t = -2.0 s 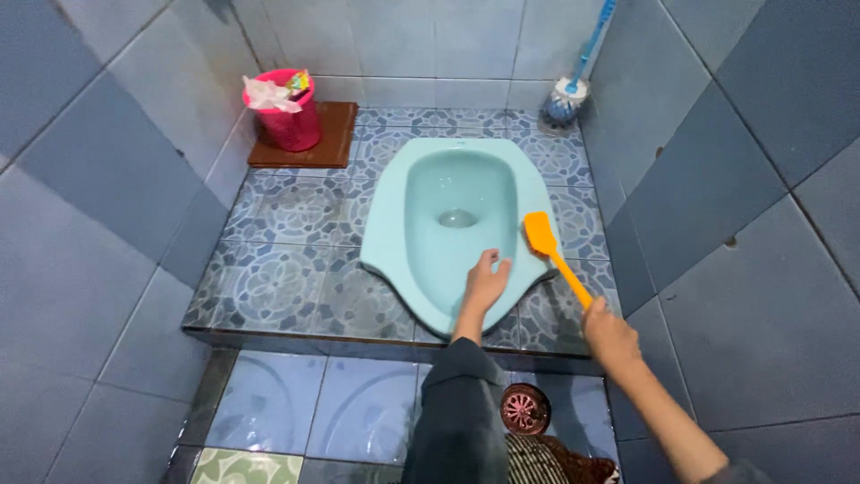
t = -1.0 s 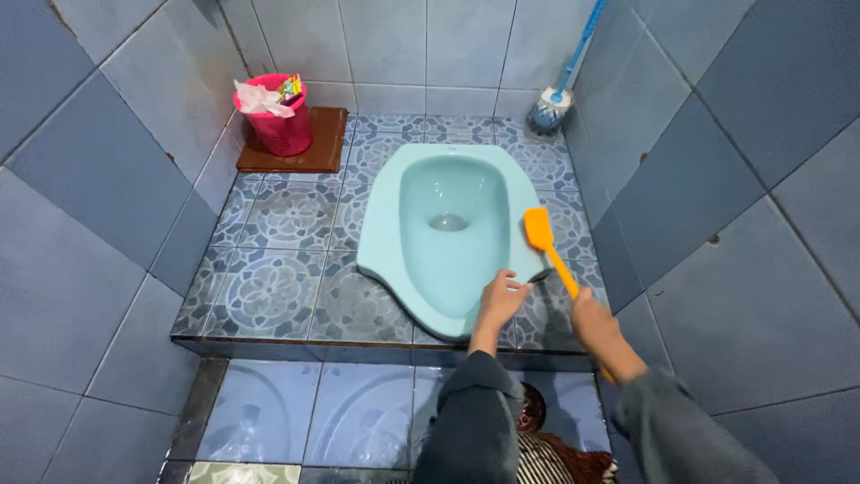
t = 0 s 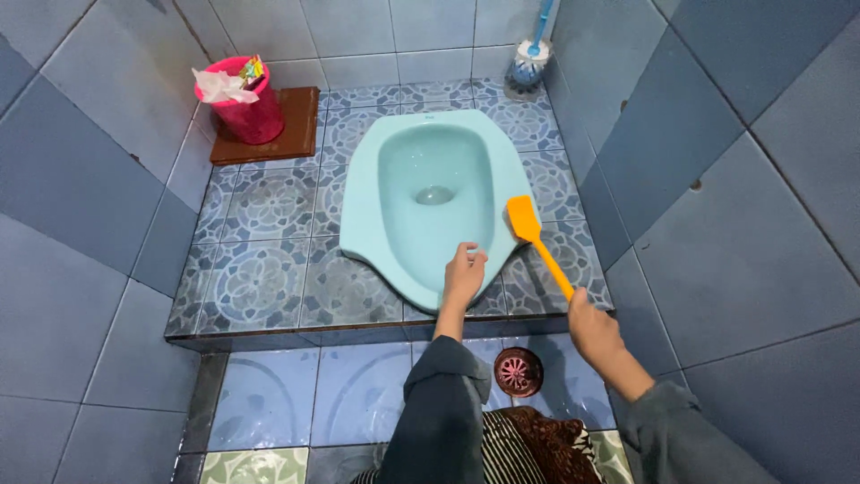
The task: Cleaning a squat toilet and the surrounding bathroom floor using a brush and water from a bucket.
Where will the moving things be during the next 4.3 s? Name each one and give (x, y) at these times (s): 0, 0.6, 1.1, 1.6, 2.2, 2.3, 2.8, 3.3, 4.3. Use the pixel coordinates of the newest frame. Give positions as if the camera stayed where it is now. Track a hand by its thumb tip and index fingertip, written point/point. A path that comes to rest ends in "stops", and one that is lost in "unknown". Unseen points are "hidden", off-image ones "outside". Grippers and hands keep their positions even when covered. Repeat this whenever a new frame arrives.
orange long-handled scrub brush: (558, 274) (529, 296) (544, 249) (542, 166) (451, 125) (444, 124) (408, 150) (417, 203) (439, 227)
left hand: (482, 252)/(476, 246) (485, 254)/(478, 248) (496, 257)/(483, 228) (489, 241)/(470, 214) (445, 217)/(419, 195) (422, 208)/(396, 189) (366, 218)/(356, 214) (356, 226)/(350, 226) (369, 257)/(362, 258)
right hand: (577, 310)/(582, 300) (555, 330)/(558, 313) (568, 273)/(574, 271) (556, 184)/(563, 190) (466, 138)/(470, 139) (456, 135)/(461, 136) (423, 163)/(427, 165) (445, 210)/(446, 207) (473, 242)/(471, 233)

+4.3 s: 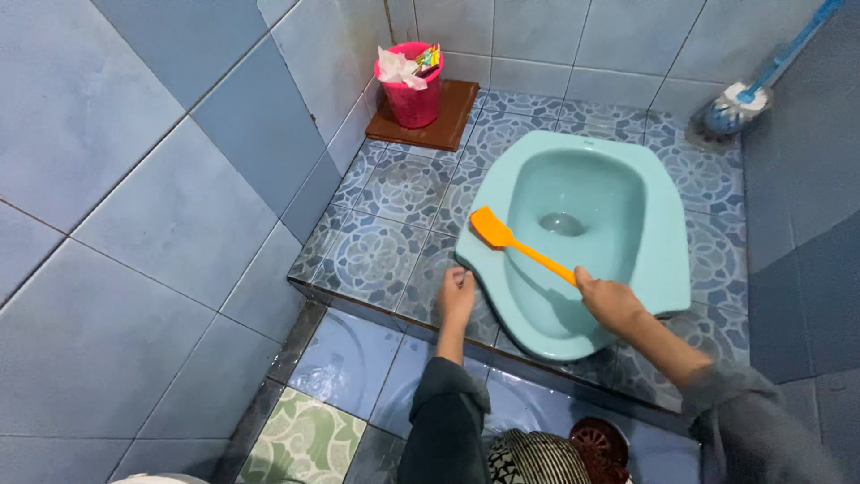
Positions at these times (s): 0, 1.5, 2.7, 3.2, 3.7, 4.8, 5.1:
orange long-handled scrub brush: (551, 265) (543, 251) (525, 271) (524, 274) (540, 259) (549, 319) (523, 278)
left hand: (468, 272)/(461, 270) (467, 281)/(463, 277) (473, 276)/(471, 275) (468, 278)/(463, 278) (462, 278)/(459, 277) (486, 267)/(482, 266) (492, 265)/(490, 266)
right hand: (584, 293)/(585, 282) (572, 276)/(573, 273) (554, 294)/(556, 290) (561, 296)/(563, 291) (557, 287)/(561, 280) (587, 345)/(583, 329) (547, 306)/(550, 300)

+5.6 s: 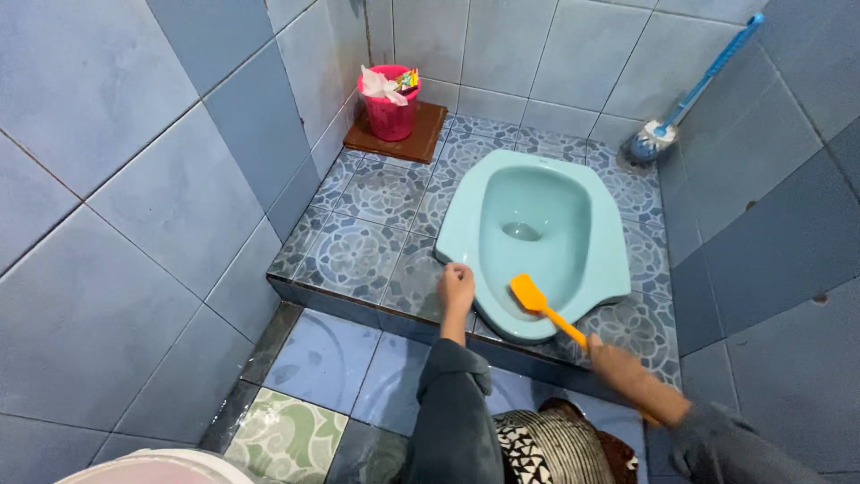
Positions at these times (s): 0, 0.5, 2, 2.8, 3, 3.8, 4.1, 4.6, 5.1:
orange long-handled scrub brush: (574, 333) (584, 323) (531, 281) (570, 306) (584, 343) (567, 332) (525, 228) stops
left hand: (466, 267)/(463, 268) (463, 270)/(460, 272) (479, 269)/(474, 268) (456, 269)/(426, 256) (472, 277)/(465, 274) (477, 275)/(475, 276) (487, 279)/(485, 277) (471, 274)/(467, 267) (467, 275)/(465, 268)
right hand: (588, 347)/(589, 339) (595, 337)/(588, 329) (563, 306)/(566, 294) (571, 322)/(567, 324) (603, 371)/(602, 370) (576, 348)/(573, 360) (520, 238)/(518, 252) (529, 243)/(527, 259) (522, 246)/(516, 262)

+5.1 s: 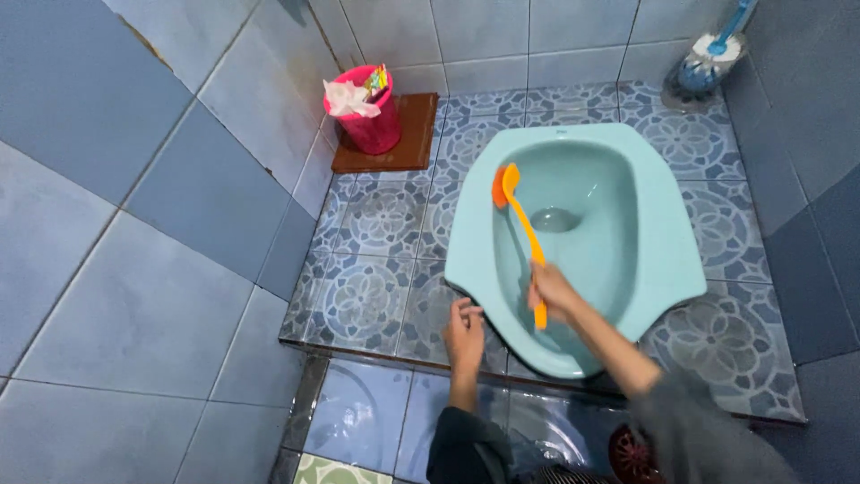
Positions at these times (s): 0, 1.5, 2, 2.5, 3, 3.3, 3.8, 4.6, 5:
orange long-handled scrub brush: (533, 242) (518, 250) (613, 344) (589, 299) (580, 305) (621, 271) (617, 299) (629, 272) (626, 307)
left hand: (473, 310)/(470, 301) (486, 308)/(483, 303) (496, 306)/(491, 300) (487, 311)/(485, 307) (476, 308)/(474, 304) (495, 298)/(492, 295) (493, 293)/(490, 290) (520, 298)/(516, 296) (500, 290)/(498, 288)
right hand: (534, 259)/(530, 279) (530, 286)/(542, 281) (638, 357)/(647, 364) (607, 311)/(612, 311) (601, 327)/(604, 321) (643, 297)/(651, 287) (649, 334)/(647, 312) (639, 292)/(651, 282) (654, 331)/(655, 307)

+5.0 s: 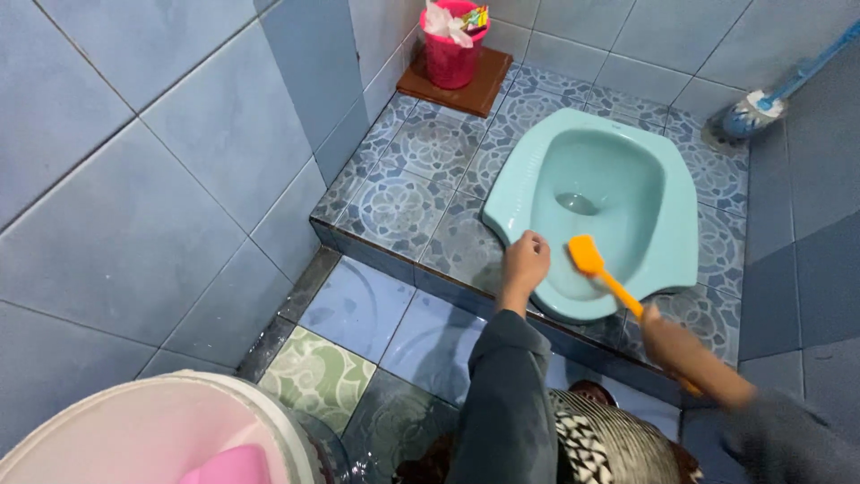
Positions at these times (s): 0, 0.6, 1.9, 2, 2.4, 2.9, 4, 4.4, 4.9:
orange long-handled scrub brush: (630, 302) (606, 309) (570, 285) (552, 246) (567, 282) (567, 267) (601, 260) (597, 318) (612, 318)
left hand: (541, 240)/(538, 240) (518, 241)/(516, 240) (513, 244)/(508, 243) (522, 243)/(518, 242) (528, 239)/(522, 238) (521, 243)/(518, 243) (539, 258)/(534, 256) (530, 248)/(525, 246) (524, 236)/(519, 236)
right hand: (648, 328)/(655, 310) (615, 327)/(621, 326) (559, 301)/(565, 303) (540, 267)/(553, 268) (557, 306)/(562, 297) (558, 289)/(569, 286) (599, 283)/(609, 278) (615, 341)/(616, 334) (623, 336)/(623, 337)

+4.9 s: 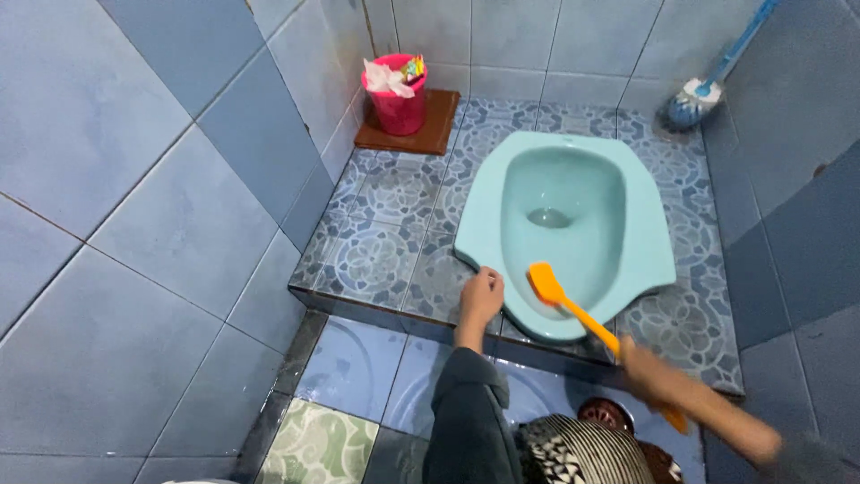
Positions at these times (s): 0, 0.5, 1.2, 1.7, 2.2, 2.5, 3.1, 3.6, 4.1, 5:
orange long-handled scrub brush: (607, 337) (583, 300) (599, 313) (568, 302) (559, 276) (618, 326) (602, 296) (572, 272) (575, 251) (562, 279)
left hand: (499, 274)/(495, 274) (516, 279)/(513, 278) (505, 260)/(499, 259) (521, 279)/(513, 269) (520, 279)/(512, 269) (489, 266)/(486, 261) (496, 275)/(491, 271) (491, 281)/(490, 276) (499, 279)/(498, 276) (521, 271)/(516, 269)
right hand: (623, 354)/(624, 354) (592, 319)/(596, 317) (608, 317)/(611, 323) (577, 322)/(581, 318) (576, 296)/(584, 298) (637, 344)/(638, 340) (618, 312)/(620, 305) (580, 293)/(583, 289) (597, 272)/(600, 265) (561, 300)/(574, 294)

